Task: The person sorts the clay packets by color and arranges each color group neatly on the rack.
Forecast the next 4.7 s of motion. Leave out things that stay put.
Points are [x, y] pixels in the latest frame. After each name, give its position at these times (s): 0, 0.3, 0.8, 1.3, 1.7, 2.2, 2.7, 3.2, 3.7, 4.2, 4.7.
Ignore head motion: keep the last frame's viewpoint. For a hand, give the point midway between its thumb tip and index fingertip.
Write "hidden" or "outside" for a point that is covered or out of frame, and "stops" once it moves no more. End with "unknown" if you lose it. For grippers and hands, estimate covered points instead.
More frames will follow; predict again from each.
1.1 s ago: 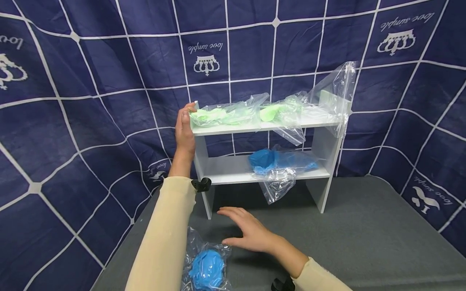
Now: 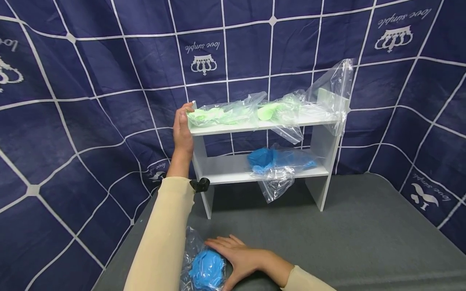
blue clay packet in clear plastic bag: [208, 269] [206, 270] [207, 269] [214, 266] [222, 259] [235, 238] [240, 215] [244, 182] [231, 166] stops
right hand: [210, 270] [207, 271] [207, 270] [216, 267] [224, 260] [238, 240] [246, 218] [248, 184] [234, 167] [229, 164] [229, 165]

